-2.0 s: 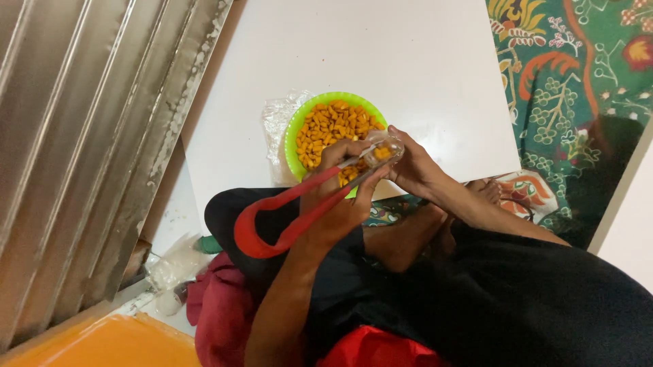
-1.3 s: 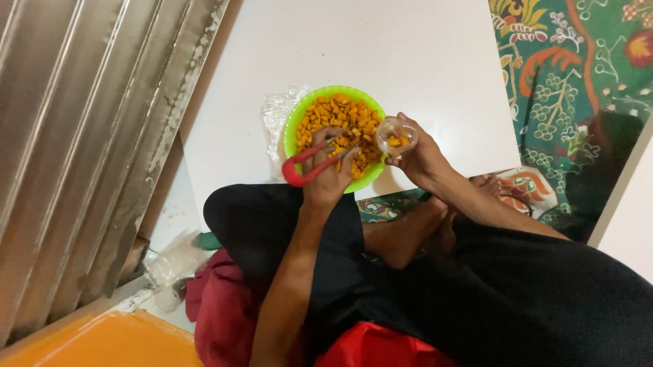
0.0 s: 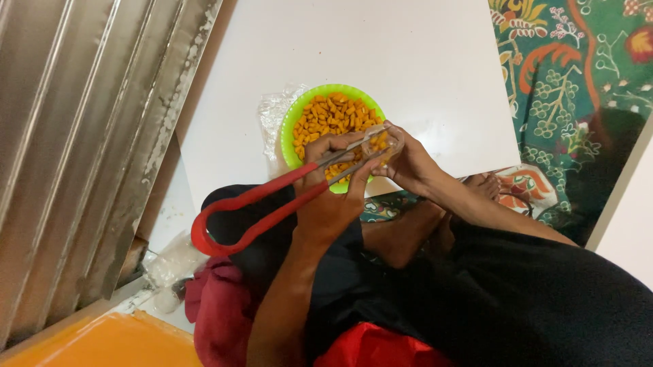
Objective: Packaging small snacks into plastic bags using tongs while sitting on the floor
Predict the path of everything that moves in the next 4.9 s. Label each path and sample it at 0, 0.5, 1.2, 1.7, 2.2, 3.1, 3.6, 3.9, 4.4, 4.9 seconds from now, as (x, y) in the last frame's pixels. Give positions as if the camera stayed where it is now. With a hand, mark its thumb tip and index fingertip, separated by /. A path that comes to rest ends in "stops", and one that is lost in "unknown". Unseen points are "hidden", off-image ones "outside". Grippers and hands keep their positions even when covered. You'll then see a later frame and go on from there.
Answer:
red-handled metal tongs: (296, 191) (305, 175) (341, 155) stops
small clear plastic bag of snacks: (382, 144) (423, 111) (403, 123) (391, 121) (356, 132) (372, 137) (371, 144) (358, 140) (366, 145) (365, 140)
left hand: (378, 157)/(344, 145) (329, 141)/(306, 137) (343, 149)/(353, 141) (378, 174)/(341, 110) (348, 125)/(357, 133) (356, 137)/(359, 143) (362, 159)/(359, 161) (346, 151)/(339, 152) (342, 145)/(352, 155) (346, 149)/(349, 153)
right hand: (390, 118)/(372, 133) (438, 84)/(408, 93) (422, 125)/(385, 114) (405, 131)/(381, 115) (378, 168)/(369, 126) (365, 162)/(363, 141) (376, 145)/(373, 139) (370, 151)/(361, 141) (373, 157)/(372, 150) (377, 145)/(376, 142)

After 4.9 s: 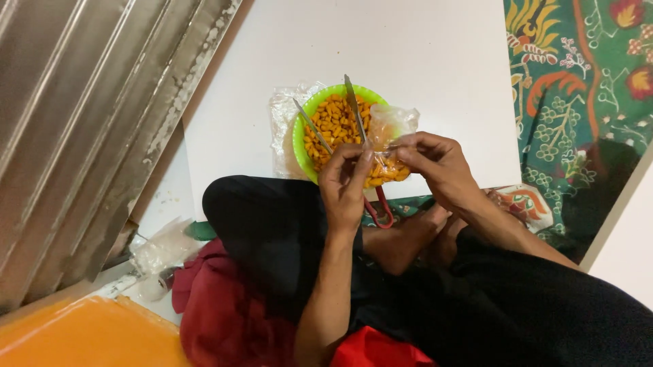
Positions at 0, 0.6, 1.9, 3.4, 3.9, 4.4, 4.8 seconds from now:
left hand: (371, 153)/(372, 157) (376, 151)/(372, 152) (382, 172)/(376, 153) (367, 152)/(370, 142) (372, 157)/(370, 154) (388, 157)/(382, 155) (365, 155)/(370, 166)
right hand: (399, 152)/(396, 148) (403, 143)/(398, 142) (391, 169)/(396, 143) (402, 148)/(394, 143) (396, 157)/(388, 145) (395, 156)/(394, 151) (389, 156)/(388, 160)

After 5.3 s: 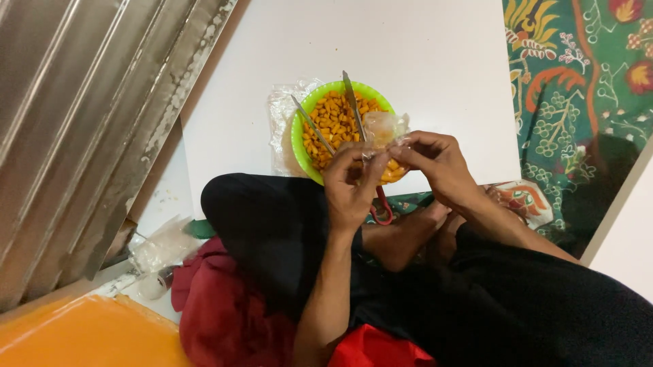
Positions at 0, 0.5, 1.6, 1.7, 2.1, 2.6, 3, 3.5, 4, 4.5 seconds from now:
left hand: (386, 155)/(379, 159) (366, 150)/(369, 162) (380, 156)/(377, 160) (378, 156)/(375, 156) (376, 152)/(372, 158) (384, 159)/(372, 163) (379, 156)/(370, 159) (382, 159)/(374, 159) (374, 152)/(375, 161) (375, 155)/(371, 164)
right hand: (393, 151)/(396, 152) (391, 160)/(388, 150) (402, 145)/(396, 155) (395, 148)/(390, 152) (397, 148)/(396, 156) (400, 148)/(394, 147) (397, 155)/(393, 146) (400, 152)/(396, 144) (400, 149)/(398, 145) (392, 166)/(393, 159)

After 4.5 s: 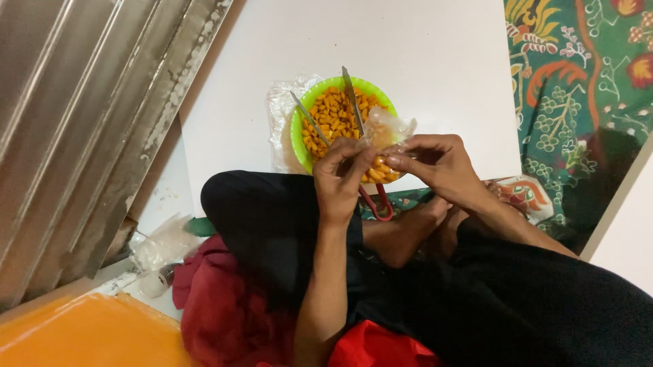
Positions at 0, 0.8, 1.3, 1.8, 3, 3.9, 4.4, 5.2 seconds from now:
small clear plastic bag of snacks: (386, 145) (379, 139) (385, 143) (384, 145) (382, 146) (385, 141) (393, 137) (374, 136)
left hand: (375, 152)/(370, 161) (370, 150)/(366, 152) (376, 153)/(371, 156) (380, 159)/(372, 161) (379, 156)/(375, 158) (371, 150)/(376, 152) (371, 150)/(375, 151) (356, 150)/(357, 152)
right hand: (392, 163)/(393, 156) (387, 160)/(386, 144) (392, 156)/(394, 151) (396, 153)/(396, 148) (390, 164)/(390, 157) (396, 150)/(395, 147) (396, 154)/(395, 146) (387, 169)/(382, 132)

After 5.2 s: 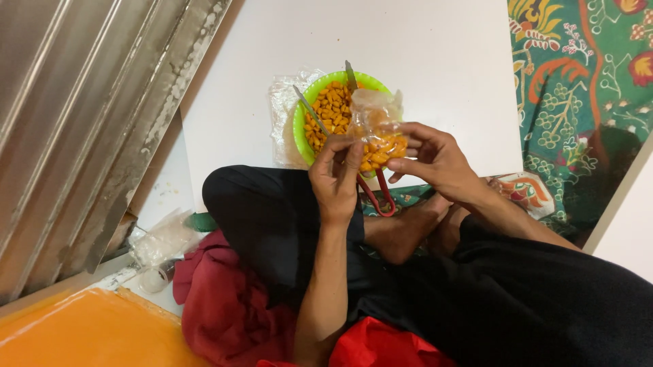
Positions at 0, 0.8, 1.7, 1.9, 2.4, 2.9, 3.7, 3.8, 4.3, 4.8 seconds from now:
small clear plastic bag of snacks: (377, 131) (387, 134) (389, 148) (388, 147) (384, 143) (387, 146) (385, 142) (384, 143) stops
left hand: (360, 145)/(361, 148) (385, 160)/(351, 134) (369, 164)/(377, 155) (375, 167)/(375, 140) (373, 161)/(368, 132) (378, 139)/(379, 136) (380, 143)/(375, 144) (382, 145)/(370, 136) (377, 150)/(373, 133) (372, 141)/(376, 142)
right hand: (390, 165)/(385, 128) (417, 122)/(391, 105) (409, 127)/(393, 106) (408, 129)/(394, 110) (410, 130)/(395, 112) (409, 130)/(392, 113) (396, 139)/(398, 140) (394, 143)/(397, 140) (402, 139)/(403, 125) (406, 144)/(394, 133)

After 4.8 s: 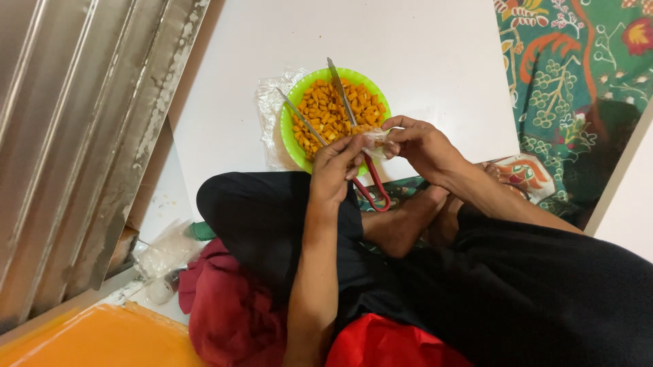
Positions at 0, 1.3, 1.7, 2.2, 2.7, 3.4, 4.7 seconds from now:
small clear plastic bag of snacks: (373, 142) (386, 146) (381, 145) (380, 145) (382, 145) (382, 160) (380, 124)
left hand: (360, 136)/(365, 137) (374, 155)/(374, 145) (369, 155)/(368, 150) (363, 149)/(359, 135) (368, 146)/(364, 141) (374, 153)/(377, 143) (370, 142)/(337, 112)
right hand: (395, 137)/(382, 126) (399, 141)/(394, 118) (395, 144)/(397, 134) (397, 141)/(398, 131) (401, 146)/(380, 133) (390, 124)/(374, 137) (404, 108)/(394, 103)

